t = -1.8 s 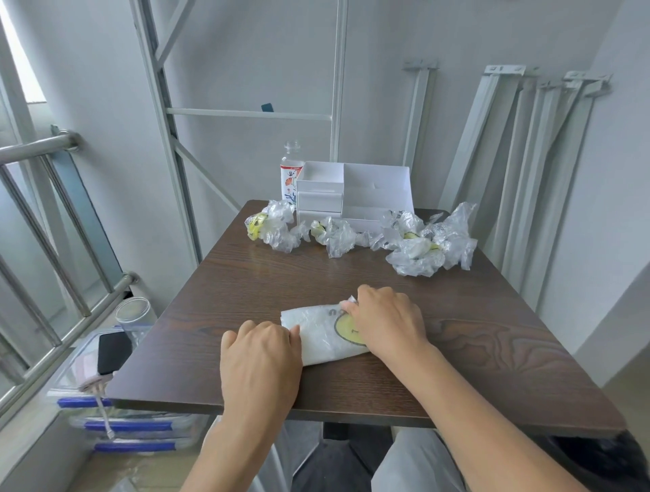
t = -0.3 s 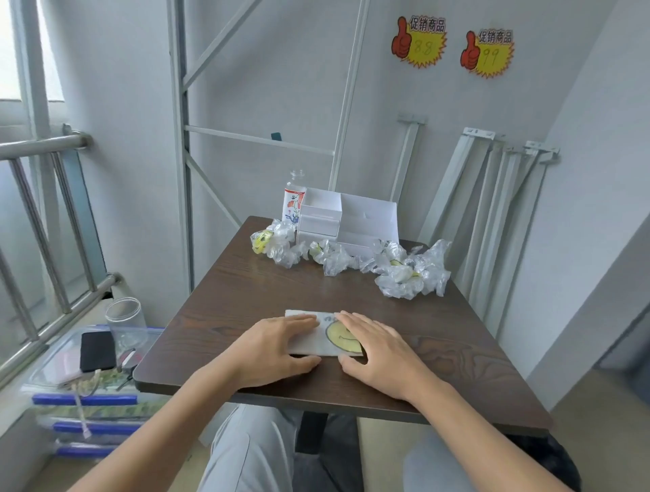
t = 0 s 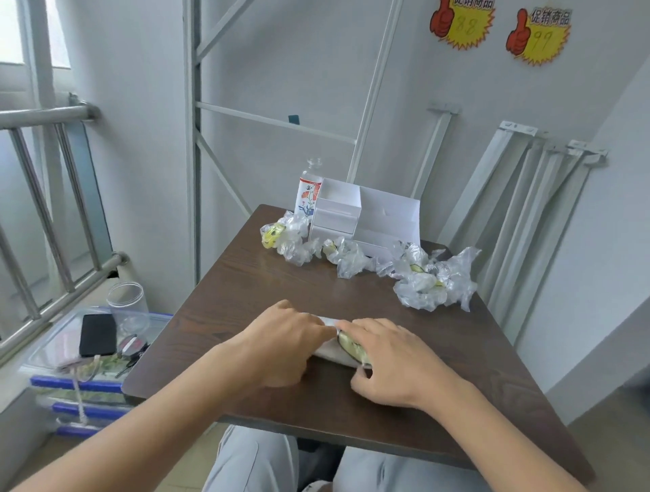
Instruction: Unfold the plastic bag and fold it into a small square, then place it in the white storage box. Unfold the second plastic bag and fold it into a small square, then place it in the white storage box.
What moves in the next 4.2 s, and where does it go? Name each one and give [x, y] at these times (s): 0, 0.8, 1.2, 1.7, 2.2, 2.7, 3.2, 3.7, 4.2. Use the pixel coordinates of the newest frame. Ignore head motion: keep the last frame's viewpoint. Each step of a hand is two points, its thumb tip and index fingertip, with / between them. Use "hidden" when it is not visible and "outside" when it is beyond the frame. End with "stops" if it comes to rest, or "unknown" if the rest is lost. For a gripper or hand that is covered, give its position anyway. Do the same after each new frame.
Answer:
folded smiley-face plastic bag: [335, 343] [342, 205] [338, 187] [338, 196] [340, 191] stops
clear smiley-face plastic bag: [346, 257] [346, 257] [346, 257] [346, 257] [346, 257] [346, 257] [349, 262] [330, 269] [303, 286]
crumpled clear plastic bag: [422, 290] [422, 290] [422, 290] [422, 290] [422, 290] [422, 290] [423, 288] [407, 292] [335, 261]
left hand: [303, 348]/[325, 337] [338, 196]/[341, 212] [325, 182]/[327, 174] [324, 198]/[328, 197] [317, 193]/[328, 189] [340, 280]/[356, 255] [340, 283]/[345, 284] [307, 257]/[314, 256] [275, 240]/[296, 245]
right hand: [360, 369]/[338, 320] [345, 199]/[347, 207] [346, 186]/[359, 180] [348, 199]/[350, 201] [387, 208]/[376, 202] [375, 269]/[364, 247] [388, 299]/[380, 280] [413, 312]/[398, 291] [335, 267]/[339, 237]

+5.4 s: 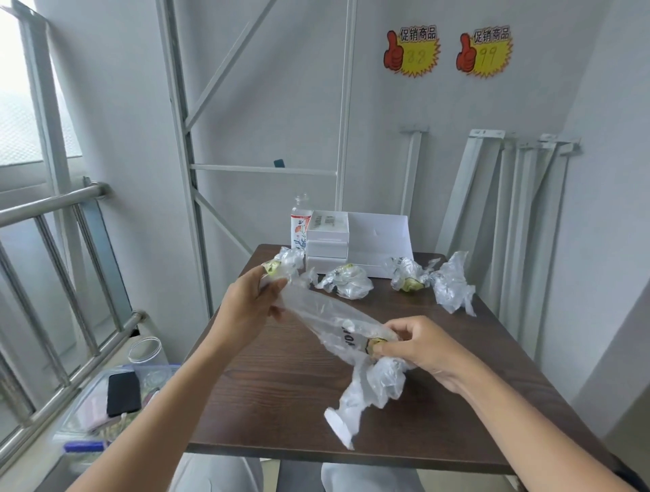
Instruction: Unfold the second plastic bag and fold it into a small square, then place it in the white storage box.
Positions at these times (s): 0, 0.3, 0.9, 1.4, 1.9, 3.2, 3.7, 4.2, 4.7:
clear smiley-face plastic bag: [357, 345] [358, 350] [351, 315] [357, 343] [371, 339] [345, 363] [358, 375] [353, 363] [357, 364]
left hand: [286, 277]/[282, 289] [274, 277]/[266, 292] [350, 325]/[320, 341] [305, 346]/[288, 361] [250, 329]/[251, 347] [324, 320]/[345, 304] [386, 381]/[378, 337] [382, 351]/[352, 323] [352, 341]/[338, 317]
right hand: [372, 350]/[373, 347] [388, 363]/[378, 354] [373, 326]/[375, 327] [408, 344]/[399, 343] [417, 340]/[419, 335] [408, 310]/[413, 303] [420, 316]/[420, 323] [394, 306]/[387, 299] [364, 329]/[373, 311]

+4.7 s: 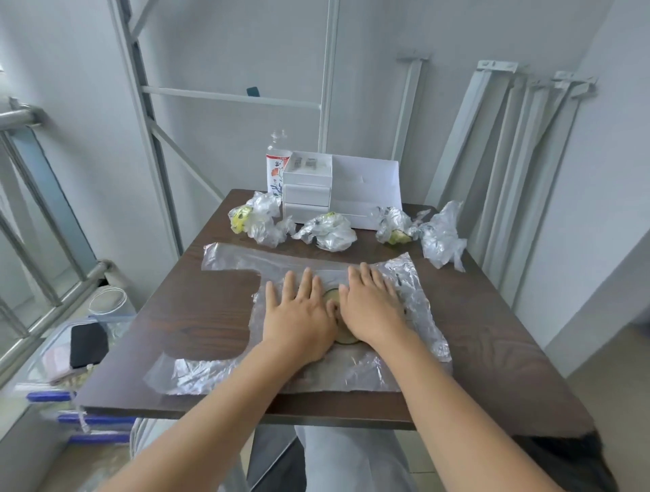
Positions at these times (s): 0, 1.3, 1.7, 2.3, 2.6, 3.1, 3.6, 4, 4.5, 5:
clear smiley-face plastic bag: [335, 320] [335, 316] [339, 319] [333, 330] [333, 325] [335, 323] [315, 338] [299, 355] [317, 403] [311, 410]
left hand: [330, 297]/[316, 271] [267, 280]/[261, 255] [309, 336]/[303, 299] [297, 350]/[299, 304] [396, 431]/[389, 345] [360, 418]/[351, 370] [309, 318]/[277, 314] [253, 353]/[240, 301] [209, 402]/[250, 372] [209, 399]/[256, 376]
right hand: [345, 284]/[355, 264] [384, 272]/[395, 250] [364, 330]/[388, 292] [387, 328]/[402, 299] [374, 296]/[363, 273] [384, 301]/[388, 275] [317, 302]/[325, 300] [299, 315]/[305, 275] [344, 357]/[361, 308] outside/[393, 375]

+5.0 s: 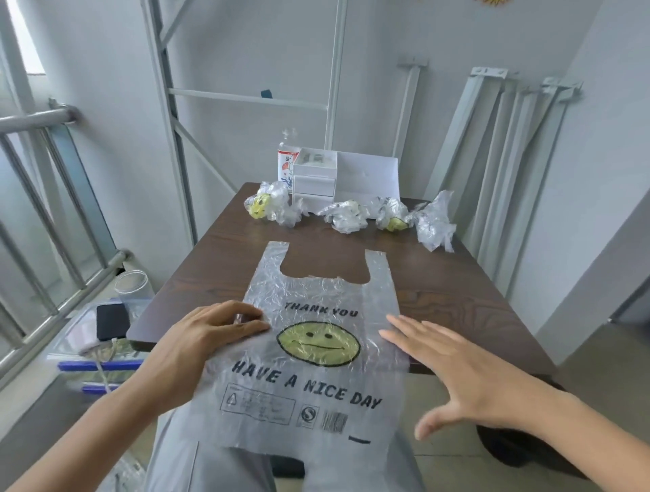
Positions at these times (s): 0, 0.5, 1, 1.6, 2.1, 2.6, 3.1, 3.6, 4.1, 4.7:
clear smiley-face plastic bag: [317, 350] [323, 320] [320, 278] [324, 285] [326, 285] [327, 284] [327, 287] [326, 287] [324, 288] [333, 287]
left hand: [232, 343]/[271, 322] [263, 315]/[255, 323] [261, 276]/[250, 284] [262, 276]/[248, 271] [262, 272]/[247, 279] [241, 284]/[244, 275] [315, 274]/[310, 254] [294, 275]/[276, 251] [311, 264]/[307, 245] [339, 278]/[335, 240]
right hand: [411, 429]/[385, 324] [391, 320]/[390, 331] [379, 273]/[389, 299] [387, 282]/[407, 293] [388, 277]/[401, 298] [384, 276]/[399, 278] [322, 271]/[326, 251] [351, 279]/[367, 253] [328, 268]/[345, 246] [358, 269]/[373, 247]

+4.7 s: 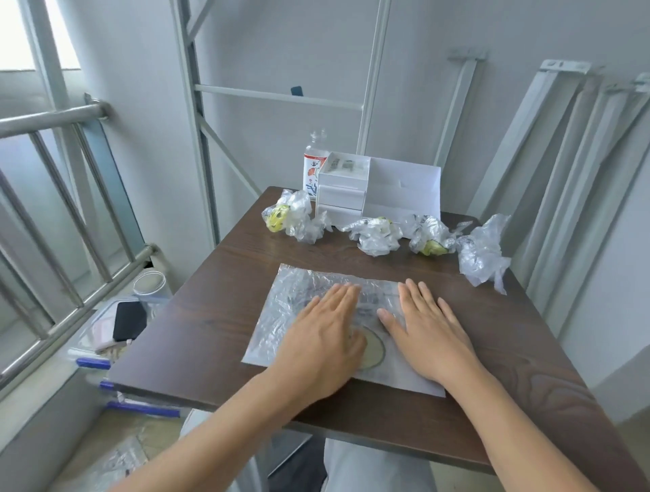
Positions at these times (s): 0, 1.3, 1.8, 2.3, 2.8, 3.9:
clear smiley-face plastic bag: [350, 328] [375, 298] [342, 342] [332, 348] [332, 365] [335, 308]
left hand: [358, 322]/[357, 273] [368, 272]/[366, 277] [300, 287]/[292, 265] [280, 441]/[313, 347] [262, 421]/[310, 360] [282, 291]/[277, 316]
right hand: [383, 307]/[404, 278] [498, 233]/[437, 253] [410, 302]/[412, 282] [359, 449]/[342, 364] outside/[373, 383] [384, 312]/[393, 341]

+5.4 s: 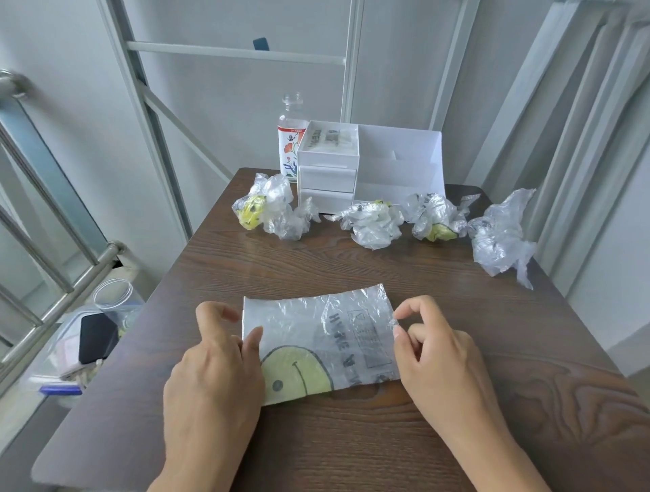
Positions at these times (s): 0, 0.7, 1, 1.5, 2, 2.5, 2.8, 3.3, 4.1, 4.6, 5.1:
clear smiley-face plastic bag: [320, 343] [321, 341] [324, 339] [313, 337] [333, 354] [342, 383] [354, 425] [359, 407] [347, 369] [348, 370] [358, 368]
left hand: [261, 325]/[239, 325] [265, 323]/[248, 313] [253, 351]/[262, 310] [304, 340]/[289, 285] [267, 390]/[270, 313] [256, 454]/[260, 449] outside/[358, 420] [322, 450]/[360, 427] [312, 359]/[280, 416] [293, 374]/[279, 421] [356, 373]/[353, 312]
right hand: [397, 328]/[399, 322] [396, 333]/[398, 323] [399, 342]/[406, 305] [331, 326]/[345, 279] [374, 333]/[371, 279] outside/[325, 381] outside/[356, 436] [428, 429]/[401, 447] [369, 317]/[400, 341] [377, 321]/[412, 338] [373, 361]/[359, 323]

